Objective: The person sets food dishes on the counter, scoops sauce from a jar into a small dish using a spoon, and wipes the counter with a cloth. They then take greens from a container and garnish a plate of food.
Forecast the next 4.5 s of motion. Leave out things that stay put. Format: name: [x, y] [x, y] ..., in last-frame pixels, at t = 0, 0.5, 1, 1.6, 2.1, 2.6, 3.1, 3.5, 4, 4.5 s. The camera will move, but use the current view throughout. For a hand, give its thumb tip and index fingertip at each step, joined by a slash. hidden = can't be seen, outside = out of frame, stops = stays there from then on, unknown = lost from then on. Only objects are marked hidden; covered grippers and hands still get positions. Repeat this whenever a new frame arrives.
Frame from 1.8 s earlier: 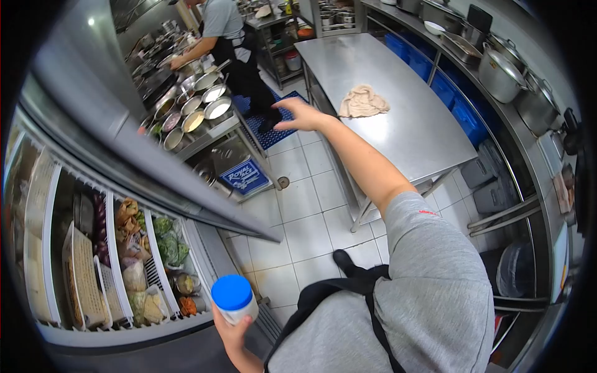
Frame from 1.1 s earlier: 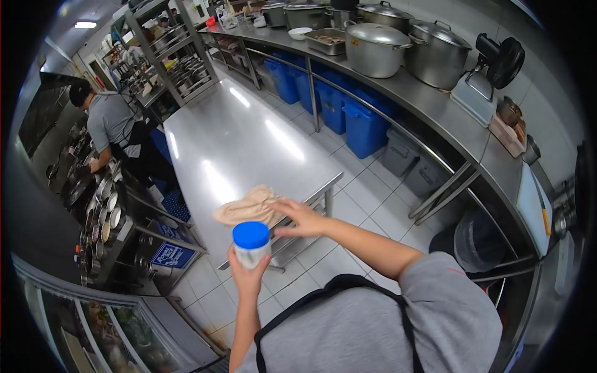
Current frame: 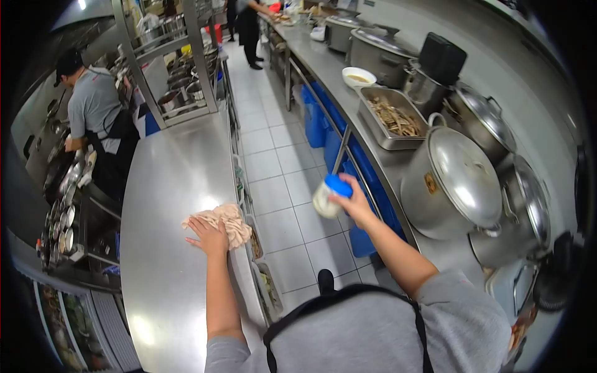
jar of white sauce: [329, 200] [244, 107] [316, 81] [274, 45] [286, 34] [261, 39] [279, 29] [274, 14] stops
blue jar lid: [338, 186] [251, 94] [323, 73] [280, 39] [291, 29] [261, 35] [279, 25] [274, 11] stops
beige cloth: [224, 225] [210, 173] [268, 97] [253, 57] [276, 40] [296, 27] stops
left hand: [224, 224]/[199, 222] [204, 179]/[186, 181] [262, 83]/[260, 82] [250, 45]/[249, 46] [267, 14]/[271, 19] [235, 51]/[234, 54] [248, 29]/[247, 30] [253, 31]/[253, 33] [265, 15]/[267, 17] [276, 8]/[280, 10]
right hand: [329, 197]/[339, 175] [257, 75]/[265, 65] [302, 48]/[310, 43] [265, 17]/[270, 11] [271, 12]/[277, 8] [257, 20]/[259, 18] [269, 15]/[275, 13] [266, 14]/[268, 13] [281, 22]/[279, 26] [280, 15]/[282, 17]

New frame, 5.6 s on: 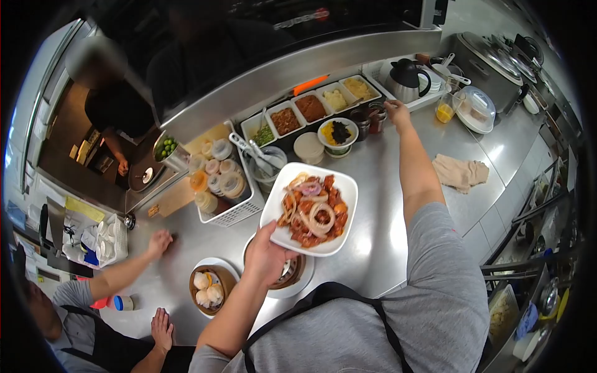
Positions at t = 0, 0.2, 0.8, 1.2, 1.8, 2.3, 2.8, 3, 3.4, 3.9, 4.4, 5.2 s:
square white dish of meat and onions: [311, 209] [335, 160] [342, 114] [343, 112] [315, 164] [239, 307] [180, 326] [169, 321] [167, 303] [169, 300] [168, 305] [153, 277]
metal spoon: hidden [380, 98] [379, 81] [357, 80] [380, 110] hidden hidden hidden hidden hidden hidden hidden
green cloth: [288, 209] [288, 209] [288, 209] [288, 209] [288, 209] [288, 209] [144, 241] [141, 247] [162, 269] [162, 262] [160, 265] [173, 310]
left hand: [271, 221]/[286, 215] [304, 167]/[313, 165] [323, 120]/[325, 119] [321, 117]/[327, 117] [277, 173]/[290, 172] [193, 318]/[206, 304] [155, 336]/[164, 325] [148, 326]/[156, 319] [145, 301]/[154, 296] [148, 294]/[157, 293] [145, 292]/[155, 290] [135, 278]/[142, 277]
right hand: [383, 103]/[388, 101] [388, 97]/[389, 97] [402, 69]/[397, 69] [373, 65]/[370, 66] [390, 101]/[392, 101] [293, 208]/[292, 201] [129, 231]/[129, 222] [130, 235]/[131, 232] [150, 272]/[151, 269] [159, 286]/[158, 284] [147, 295]/[145, 293] [161, 330]/[163, 326]

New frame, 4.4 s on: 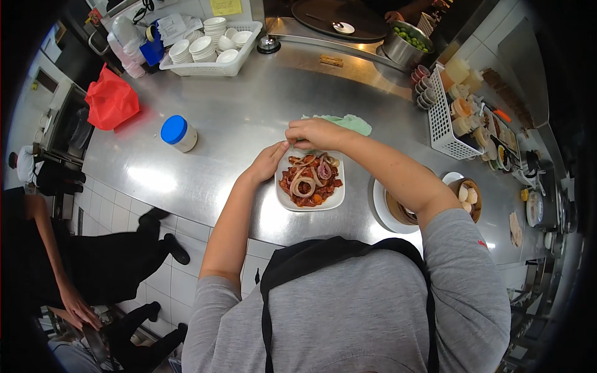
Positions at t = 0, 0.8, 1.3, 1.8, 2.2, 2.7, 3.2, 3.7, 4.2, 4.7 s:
square white dish of meat and onions: [311, 178] [297, 127] [293, 77] [297, 71] stops
green cloth: [343, 124] [357, 194] [345, 205] stops
bamboo dumpling steamer on white plate: [396, 205] [396, 205] [412, 196] [365, 148] [373, 136] [375, 136] [383, 142] [408, 158] [402, 158] [359, 122]
squeeze bottle of dark sauce: [480, 138] [480, 138] [480, 138] [480, 138] [475, 119] [414, 121] [427, 131] [491, 202] [481, 132] [479, 141]
left hand: [288, 141]/[293, 146] [262, 110]/[266, 116] [265, 76]/[269, 82] [341, 138]/[338, 134] [345, 133]/[341, 127] [347, 132]/[344, 127] [354, 141]/[353, 135] [381, 157]/[378, 151] [372, 160]/[370, 152] [328, 131]/[324, 124]
right hand: [295, 148]/[294, 143] [356, 222]/[359, 216] [421, 226]/[422, 225] [467, 141]/[479, 138] [481, 117]/[499, 116] [421, 135]/[417, 121] [434, 151]/[434, 131] [491, 219]/[496, 207] [480, 138]/[493, 121] [466, 146]/[482, 137]

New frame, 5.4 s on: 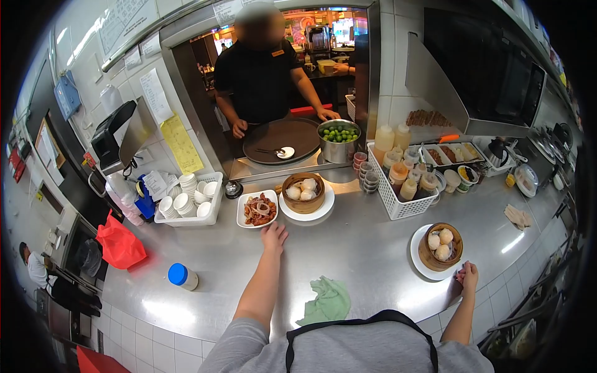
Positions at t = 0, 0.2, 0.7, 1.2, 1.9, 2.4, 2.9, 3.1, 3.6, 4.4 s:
square white dish of meat and onions: [257, 210] [258, 209] [288, 136] stops
green cloth: [326, 301] [326, 301] [326, 301] [326, 301] [326, 301] [326, 301] [326, 301] [310, 305] [359, 229] [362, 213]
bamboo dumpling steamer on white plate: [439, 248] [440, 248] [434, 251] [337, 259] [282, 246] [276, 240] [278, 247] stops
wooden clothespins: [284, 187] [284, 187] [284, 187] [284, 187] [284, 187] [284, 187] [284, 187] [284, 187] [284, 187] [347, 217]
left hand: [275, 222]/[268, 222] [253, 222]/[244, 225] [274, 234]/[259, 228] [306, 270]/[305, 265] [255, 261]/[249, 253] [256, 261]/[249, 253] [283, 298]/[267, 285] [315, 322]/[318, 311] [227, 311]/[228, 300] [252, 284]/[257, 282]
right hand: [467, 262]/[464, 263] [467, 258]/[464, 261] [450, 267]/[452, 260] [363, 264]/[364, 252] [338, 274]/[332, 258] [362, 258]/[362, 255] [357, 260]/[360, 255] [320, 315]/[309, 297] [347, 235]/[361, 223] [339, 218]/[339, 222]

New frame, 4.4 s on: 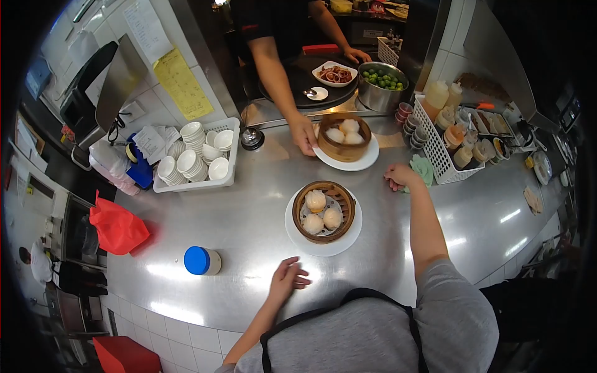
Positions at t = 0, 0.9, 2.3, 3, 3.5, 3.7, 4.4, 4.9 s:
bamboo dumpling steamer on white plate: [324, 214] [293, 156] [292, 144] stops
wooden clothespins: [388, 174] [362, 180] hidden hidden hidden hidden hidden hidden
white paper order ticket: hidden hidden hidden hidden hidden outside [200, 175] [150, 138]
left hand: [296, 264]/[298, 258] [285, 189]/[289, 193] [308, 261]/[307, 256] [309, 263]/[308, 259] [307, 264]/[307, 261] [308, 265]/[308, 261] [198, 173]/[179, 147] [149, 148]/[147, 140]
right hand: [385, 177]/[386, 182] [366, 196]/[368, 192] [437, 171]/[437, 166] [407, 63]/[407, 38] outside outside [299, 253]/[291, 236] [299, 276]/[291, 264]

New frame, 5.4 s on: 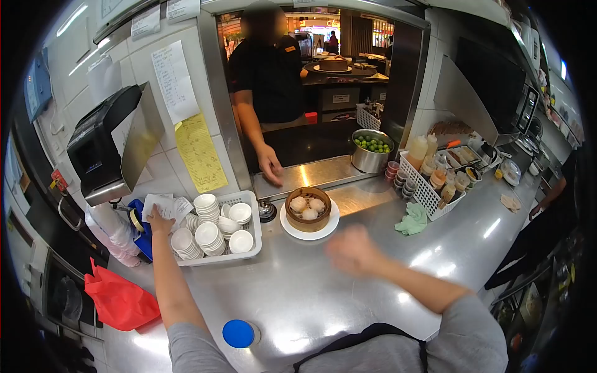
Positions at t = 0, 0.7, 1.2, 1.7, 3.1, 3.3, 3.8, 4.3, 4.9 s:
jar of white sauce: [244, 334] [244, 334] [244, 334] [244, 334] [366, 344] [376, 325] [373, 311] [353, 299] [353, 299]
blue jar lid: [238, 333] [238, 333] [238, 333] [238, 333] [386, 333] [382, 310] [388, 300] [384, 265] [387, 264]
left hand: [174, 221]/[152, 204] [177, 331]/[148, 308] [191, 327]/[159, 306] [192, 332]/[160, 310] [379, 361]/[366, 326] [388, 341]/[369, 310] [381, 328]/[364, 299] [360, 319]/[333, 284] [208, 232]/[203, 231]
right hand: [336, 264]/[328, 251] [309, 19]/[301, 2] [292, 18]/outside [298, 9]/outside [411, 357]/[389, 354] [391, 318]/[383, 299] [389, 315]/[377, 299] [386, 276]/[386, 253] [401, 265]/[404, 253]

